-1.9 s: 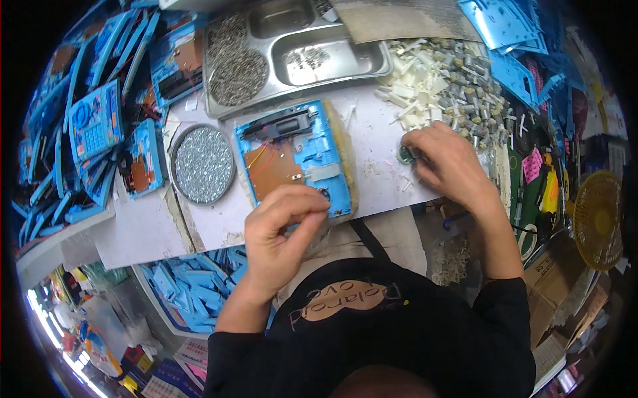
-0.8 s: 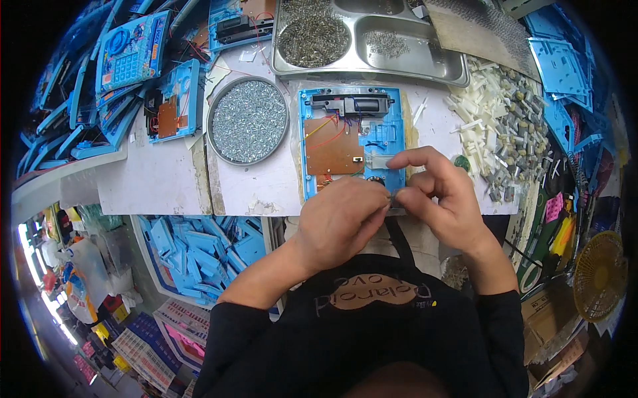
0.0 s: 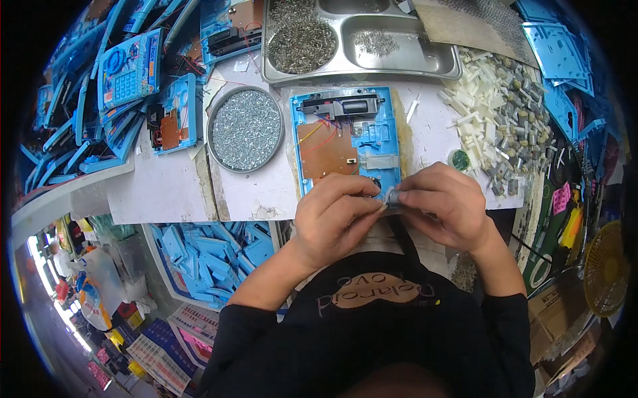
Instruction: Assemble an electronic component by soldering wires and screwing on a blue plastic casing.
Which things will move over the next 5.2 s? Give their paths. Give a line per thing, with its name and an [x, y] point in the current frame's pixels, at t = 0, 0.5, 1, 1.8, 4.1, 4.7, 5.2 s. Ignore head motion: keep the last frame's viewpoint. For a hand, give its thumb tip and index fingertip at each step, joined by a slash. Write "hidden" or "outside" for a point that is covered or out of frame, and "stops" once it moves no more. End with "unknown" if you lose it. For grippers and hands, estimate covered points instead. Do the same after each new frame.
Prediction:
small silver motor: [394, 198] [423, 146] [384, 131] hidden hidden hidden [383, 134]
left hand: [376, 210]/[374, 202] [374, 182]/[373, 173] [311, 172]/[297, 154] [326, 152]/[323, 145] [316, 131]/[313, 130] [355, 131]/[355, 122] [361, 126]/[363, 119]
right hand: [404, 208]/[403, 193] [427, 160]/[427, 133] [391, 144]/[391, 125] [361, 134]/[350, 113] [366, 127]/[371, 117] [369, 125]/[379, 121] [351, 205]/[356, 197]

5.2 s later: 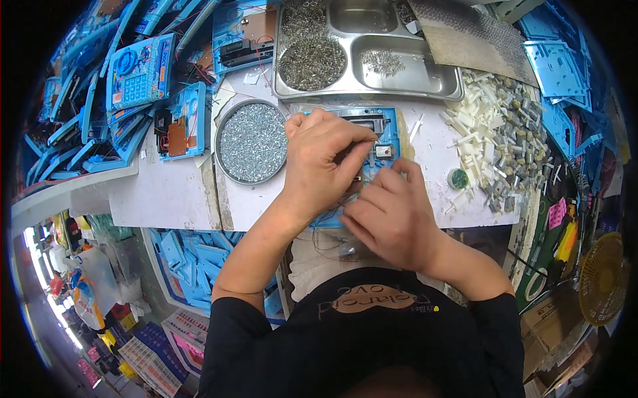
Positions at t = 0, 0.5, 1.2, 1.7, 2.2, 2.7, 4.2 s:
black soldering iron: hidden hidden [543, 232] [455, 215] [449, 213] [437, 216] [447, 214]
left hand: [365, 145]/[367, 138] [369, 151]/[374, 146] [372, 161]/[377, 155] [369, 169]/[371, 161] [371, 168]/[371, 161] [370, 165]/[373, 159] [368, 159]/[374, 151]
right hand: [353, 221]/[359, 213] [574, 206]/[566, 198] [543, 245]/[553, 211] [437, 213]/[454, 202] [432, 212]/[449, 202] [424, 217]/[439, 209] [431, 210]/[448, 203]

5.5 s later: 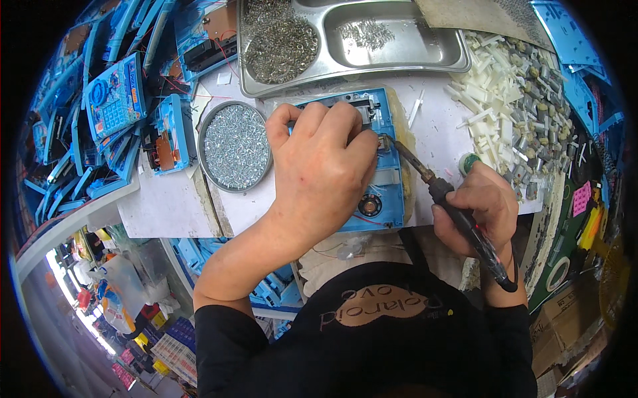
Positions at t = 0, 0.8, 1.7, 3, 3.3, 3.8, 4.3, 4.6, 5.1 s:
black soldering iron: [456, 211] [457, 211] [461, 206] [466, 186] [463, 182] [461, 185] [459, 210] [459, 211] [454, 207]
right hand: [434, 202]/[453, 196] [435, 201]/[454, 193] [442, 200]/[462, 194] [445, 190]/[468, 167] [441, 186]/[463, 164] [437, 185]/[458, 164] [439, 202]/[454, 189] [438, 208]/[453, 192] [434, 204]/[448, 188]

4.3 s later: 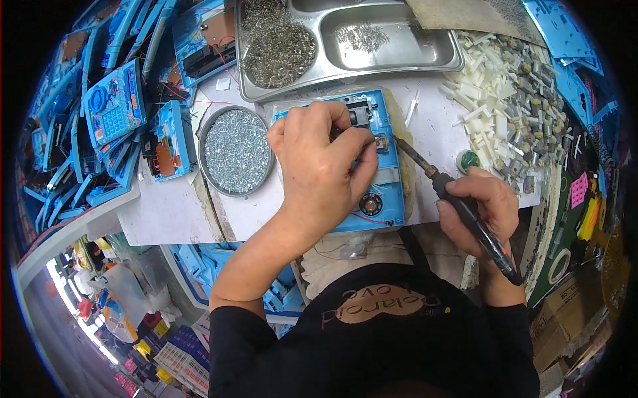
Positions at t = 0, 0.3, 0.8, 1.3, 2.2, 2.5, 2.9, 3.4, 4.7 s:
black soldering iron: [459, 205] [458, 206] [453, 203] [450, 202] [463, 201] [465, 202] [465, 202] [446, 152] [420, 130]
left hand: [365, 150]/[365, 139] [366, 149]/[365, 139] [366, 150]/[367, 139] [366, 149]/[367, 138] [366, 151]/[365, 143] [364, 150]/[366, 140] [366, 152]/[367, 136] [337, 178]/[332, 162] [342, 151]/[340, 146]
right hand: [439, 199]/[452, 184] [438, 205]/[452, 188] [434, 201]/[446, 184] [431, 199]/[443, 183] [446, 200]/[461, 182] [447, 201]/[463, 183] [446, 199]/[462, 179] [417, 167]/[433, 124] [385, 148]/[395, 100]

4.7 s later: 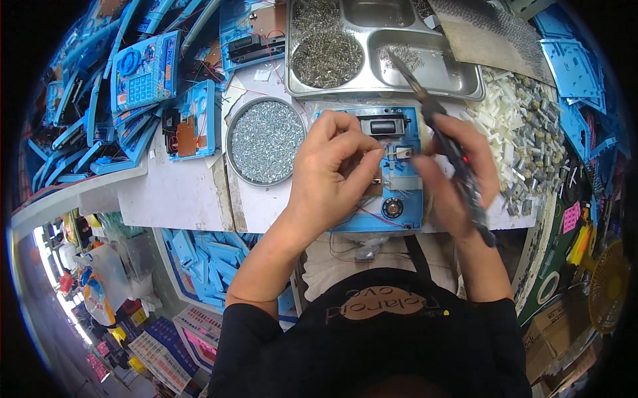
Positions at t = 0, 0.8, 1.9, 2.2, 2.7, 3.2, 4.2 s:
black soldering iron: [449, 145] [451, 200] [445, 199] [449, 199] [447, 196] [445, 195] [461, 200]
left hand: [375, 156]/[373, 151] [364, 151]/[359, 149] stops
right hand: [416, 157]/[433, 117] [436, 204]/[452, 190] [431, 204]/[445, 189] [434, 205]/[449, 189] [428, 196]/[440, 180] [427, 195]/[439, 179] [444, 204]/[459, 188]

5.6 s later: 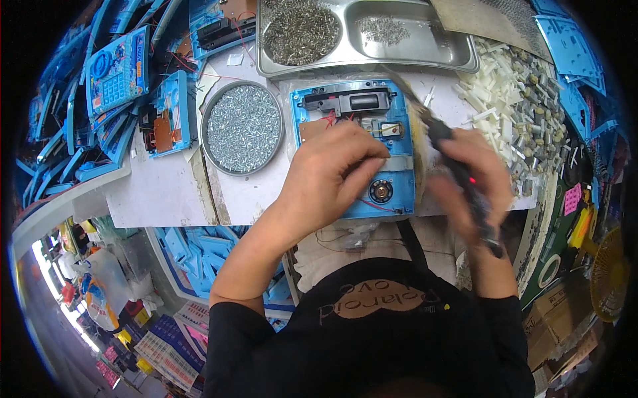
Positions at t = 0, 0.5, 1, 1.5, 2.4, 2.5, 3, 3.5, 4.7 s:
black soldering iron: [455, 159] [469, 204] [461, 203] [476, 189] [473, 205] [472, 206] [468, 208] [478, 212] [608, 229]
left hand: [375, 166]/[377, 158] [364, 182]/[374, 172] [364, 184]/[373, 172] [364, 183]/[372, 172] [368, 186]/[371, 177] [368, 187]/[370, 179] [368, 190]/[372, 179] [365, 189]/[372, 178] [335, 201]/[340, 190]
right hand: [434, 174]/[449, 143] [462, 211]/[463, 195] [451, 209]/[451, 192] [465, 179]/[466, 174] [458, 206]/[461, 191] [457, 206]/[460, 191] [450, 207]/[454, 193] [464, 210]/[470, 195] [609, 224]/[609, 221]

